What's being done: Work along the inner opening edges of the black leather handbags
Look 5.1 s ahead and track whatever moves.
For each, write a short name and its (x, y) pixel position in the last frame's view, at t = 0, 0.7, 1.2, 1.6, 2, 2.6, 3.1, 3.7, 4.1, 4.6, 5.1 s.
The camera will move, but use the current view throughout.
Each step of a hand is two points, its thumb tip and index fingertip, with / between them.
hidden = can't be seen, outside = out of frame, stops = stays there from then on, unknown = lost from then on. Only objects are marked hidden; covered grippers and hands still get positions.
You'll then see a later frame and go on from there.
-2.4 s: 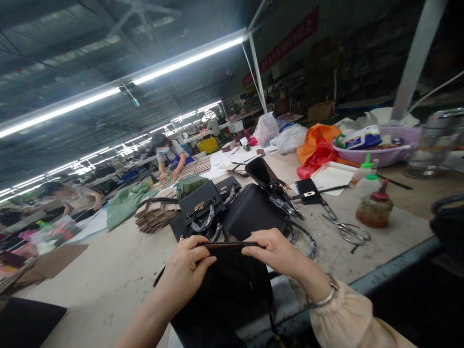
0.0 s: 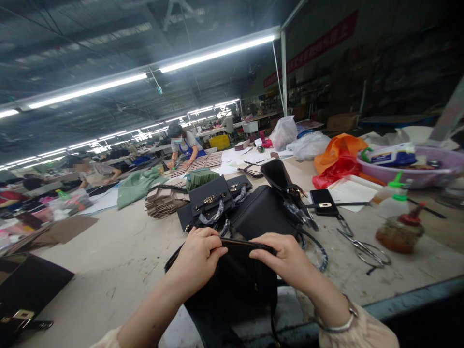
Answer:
black leather handbag: (228, 286) (229, 286) (230, 287) (230, 288) (228, 288) (229, 289) (246, 285) stops
left hand: (224, 247)/(224, 257) (225, 244)/(224, 255) (225, 245)/(224, 254) (225, 245)/(222, 254) (225, 243)/(222, 253) (226, 250)/(221, 260) (239, 244)/(234, 255) stops
right hand: (252, 252)/(246, 248) (253, 247)/(248, 249) (253, 247)/(250, 253) (253, 246)/(251, 255) (247, 255)/(244, 243) (246, 246)/(250, 255) (266, 242)/(271, 251) (266, 241)/(270, 251) (266, 262)/(262, 234) (254, 243)/(259, 253) (268, 244)/(273, 253)

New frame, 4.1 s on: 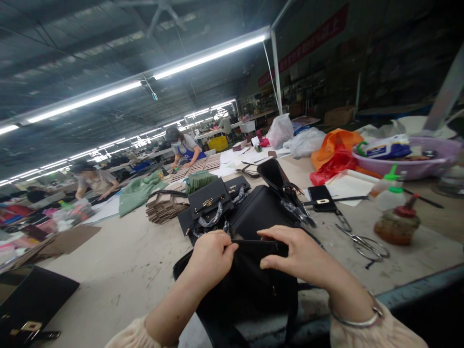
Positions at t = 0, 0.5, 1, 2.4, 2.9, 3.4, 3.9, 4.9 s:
black leather handbag: (244, 285) (244, 289) (244, 287) (240, 289) (241, 288) (241, 289) (242, 295) (242, 311)
left hand: (235, 244)/(232, 255) (235, 245)/(230, 259) (234, 244)/(231, 256) (227, 254)/(226, 254) (226, 244)/(225, 251) (225, 243)/(224, 251) (224, 245)/(223, 254) (223, 254)/(221, 263)
right hand: (262, 263)/(257, 235) (250, 244)/(255, 254) (263, 244)/(269, 252) (248, 241)/(250, 247) (251, 242)/(254, 248) (250, 243)/(254, 250) (236, 250)/(236, 247) (256, 259)/(266, 268)

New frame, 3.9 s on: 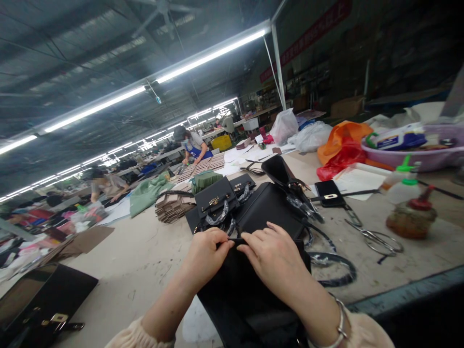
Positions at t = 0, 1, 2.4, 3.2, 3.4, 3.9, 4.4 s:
black leather handbag: (250, 288) (251, 303) (260, 292) (264, 293) (263, 295) (261, 299) (262, 300)
left hand: (231, 241)/(231, 250) (230, 249)/(229, 258) (233, 247)/(231, 256) (232, 244)/(231, 255) (232, 245)/(230, 255) (233, 247)/(238, 241) (226, 239)/(231, 246)
right hand: (243, 246)/(243, 242) (263, 254)/(273, 263) (255, 244)/(260, 254) (249, 250)/(254, 252) (249, 246)/(251, 254) (248, 250)/(248, 261) (246, 251)/(246, 260)

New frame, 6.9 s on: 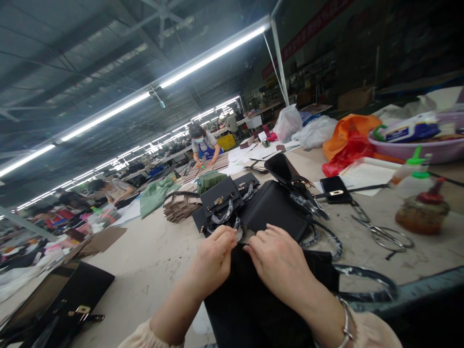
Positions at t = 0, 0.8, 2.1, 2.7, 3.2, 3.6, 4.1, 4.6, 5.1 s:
black leather handbag: (264, 297) (263, 292) (268, 292) (272, 300) (263, 303) (253, 334) outside outside outside
left hand: (232, 243)/(241, 247) (231, 260)/(228, 244) (229, 245)/(227, 253) (227, 250)/(226, 260) (215, 284)/(206, 252) (197, 307)/(215, 267) (209, 300)/(219, 290) (216, 280)/(215, 290) (218, 278)/(219, 263)
right hand: (250, 246)/(251, 253) (251, 245)/(254, 254) (249, 246)/(254, 255) (240, 249)/(241, 255) (239, 248)/(242, 258) (233, 253)/(240, 253) (246, 269)/(255, 272) (253, 260)/(263, 271) (251, 262)/(260, 273)

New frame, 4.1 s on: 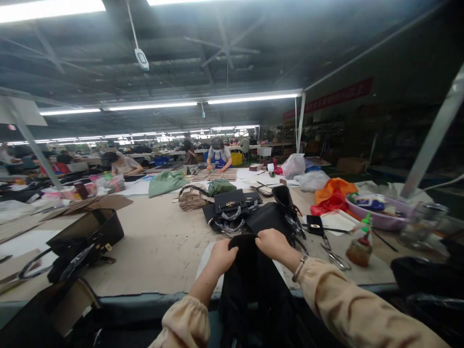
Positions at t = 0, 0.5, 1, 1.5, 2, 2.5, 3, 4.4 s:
black leather handbag: (255, 290) (261, 281) (258, 275) (258, 274) (260, 274) (262, 272) stops
left hand: (234, 248)/(238, 247) (239, 241)/(233, 249) (241, 239)/(242, 233) (247, 240)/(249, 240) (248, 237)/(250, 242) (248, 236)/(248, 240) (247, 235)/(247, 240) (246, 233)/(245, 237)
right hand: (259, 237)/(261, 243) (263, 236)/(264, 245) (261, 237)/(263, 246) (262, 238)/(264, 246) (262, 238)/(263, 244) (259, 237)/(256, 236) stops

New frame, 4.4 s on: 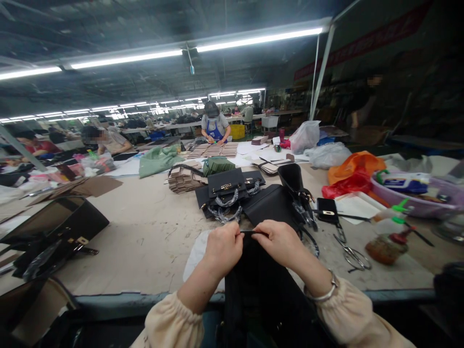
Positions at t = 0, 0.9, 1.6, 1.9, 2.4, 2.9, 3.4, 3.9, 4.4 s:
right hand: (255, 233)/(254, 236) (252, 234)/(255, 237) (256, 253)/(248, 230) (253, 237)/(247, 230) (251, 233)/(250, 235) stops

